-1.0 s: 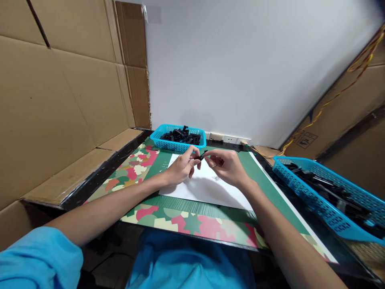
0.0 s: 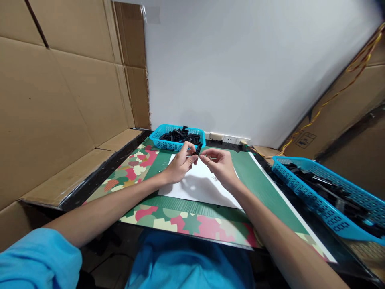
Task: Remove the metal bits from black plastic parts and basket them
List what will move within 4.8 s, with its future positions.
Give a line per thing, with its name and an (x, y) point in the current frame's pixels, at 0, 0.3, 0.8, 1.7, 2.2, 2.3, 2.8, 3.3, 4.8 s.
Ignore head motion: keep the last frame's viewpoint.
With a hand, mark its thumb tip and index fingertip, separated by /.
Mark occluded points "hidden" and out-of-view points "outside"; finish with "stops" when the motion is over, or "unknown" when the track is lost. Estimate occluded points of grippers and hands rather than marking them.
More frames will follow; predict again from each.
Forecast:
left hand: (199, 155)/(194, 153) (199, 156)/(200, 153) (202, 156)/(200, 159) (200, 155)/(196, 158) (200, 155)/(196, 157) (201, 154)/(196, 157) (202, 153)/(196, 159) (200, 153)/(196, 157) (199, 162)/(206, 153)
right hand: (200, 156)/(201, 159) (201, 156)/(203, 159) (207, 163)/(204, 165) (207, 161)/(202, 163) (201, 155)/(202, 158) (201, 156)/(202, 158) (205, 159)/(201, 161) (201, 156)/(200, 158) (206, 163)/(199, 164)

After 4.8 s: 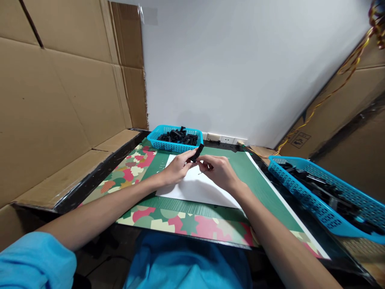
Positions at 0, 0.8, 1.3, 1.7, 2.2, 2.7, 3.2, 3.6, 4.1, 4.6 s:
black plastic part: (197, 153) (198, 155) (197, 153) (198, 158) (197, 162) (199, 169) (197, 169) stops
thin metal pin tool: (200, 173) (202, 171) (203, 170) (204, 169) (203, 166) (201, 164) stops
left hand: (196, 162)/(204, 153) (199, 170)/(205, 151) (196, 162)/(199, 148) (199, 163)/(202, 152) (197, 164)/(197, 161) (196, 171)/(197, 169) (195, 172)/(198, 171) stops
right hand: (204, 164)/(197, 164) (202, 165)/(200, 169) (202, 163)/(196, 158) (205, 161)/(201, 164) (204, 164)/(202, 166) (204, 158)/(203, 162) (198, 157)/(200, 162) (198, 160)/(201, 164) stops

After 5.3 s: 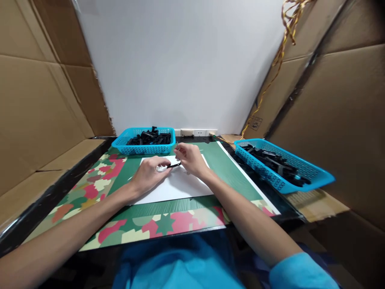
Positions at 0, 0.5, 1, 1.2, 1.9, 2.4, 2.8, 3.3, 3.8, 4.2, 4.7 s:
black plastic part: (173, 165) (172, 159) (172, 153) (172, 153) hidden hidden hidden hidden hidden hidden hidden
black plastic part: hidden hidden hidden hidden hidden hidden hidden hidden (145, 128) (170, 157) (167, 160)
thin metal pin tool: (177, 149) hidden hidden hidden (251, 136) (217, 136) (202, 151) (180, 172) hidden hidden hidden
left hand: (170, 168)/(172, 165) (169, 161)/(169, 157) (166, 157)/(166, 153) (166, 158)/(167, 155) (163, 159)/(169, 158) (150, 136)/(151, 136) unknown
right hand: (176, 150)/(175, 155) (175, 151)/(176, 157) (177, 153)/(180, 152) (177, 151)/(181, 151) (248, 139)/(253, 137) (224, 138)/(221, 137) (192, 159)/(192, 160) (185, 171)/(185, 171) (185, 158)/(186, 161) (181, 152)/(183, 153) (175, 157)/(175, 154)

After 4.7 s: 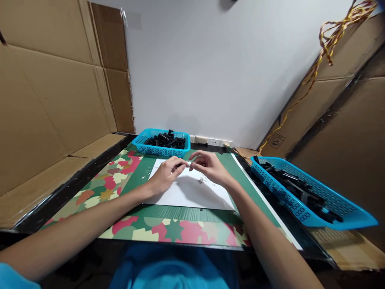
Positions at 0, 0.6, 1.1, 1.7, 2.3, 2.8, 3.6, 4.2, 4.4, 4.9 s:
black plastic part: (182, 165) (182, 167) (183, 167) (184, 164) (186, 158) stops
left hand: (186, 165)/(190, 167) (185, 165)/(186, 169) (185, 165)/(187, 169) (184, 166)/(191, 162) (183, 165)/(185, 154) stops
right hand: (191, 164)/(191, 161) (187, 165)/(189, 167) (187, 164)/(188, 166) (188, 163)/(190, 167) (188, 168)/(188, 169) stops

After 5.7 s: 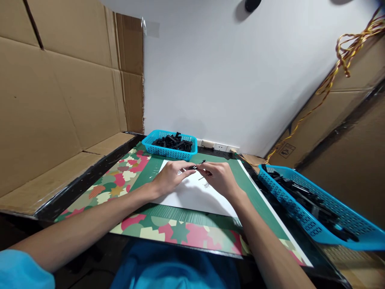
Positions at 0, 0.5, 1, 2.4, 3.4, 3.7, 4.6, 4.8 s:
right hand: (200, 167)/(198, 172) (198, 169)/(195, 169) (198, 169)/(194, 169) (197, 170)/(194, 173) (194, 173)/(196, 174) (194, 173)/(195, 174) (199, 173)/(192, 171) (201, 170)/(194, 167)

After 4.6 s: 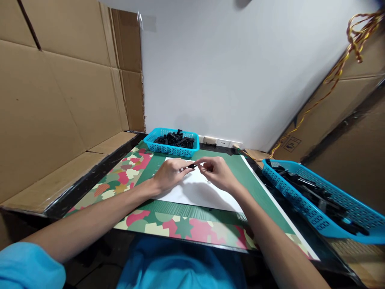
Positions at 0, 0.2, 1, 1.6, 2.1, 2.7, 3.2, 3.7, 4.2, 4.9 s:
black plastic part: (192, 165) (192, 165) (195, 172) (192, 173) (192, 174) (190, 173) (195, 171) (189, 161) (188, 160) (175, 153)
thin metal pin tool: hidden hidden hidden (195, 167) (195, 167) hidden hidden hidden (204, 169) (195, 167)
left hand: (193, 169)/(198, 164) (193, 168)/(196, 163) (193, 172)/(194, 170) (191, 175)/(192, 176) (190, 175)/(192, 177) (190, 175)/(187, 180) (191, 173)/(192, 173) (189, 159)/(187, 158) (187, 161)/(186, 158) (176, 149)/(174, 149)
right hand: (202, 169)/(194, 167) (203, 166)/(196, 163) (201, 158)/(204, 159) (192, 163)/(199, 164) (192, 164)/(198, 165) (193, 165)/(198, 166) (197, 158)/(202, 159) (213, 166)/(212, 169) (211, 171)/(210, 172) (195, 169)/(190, 167)

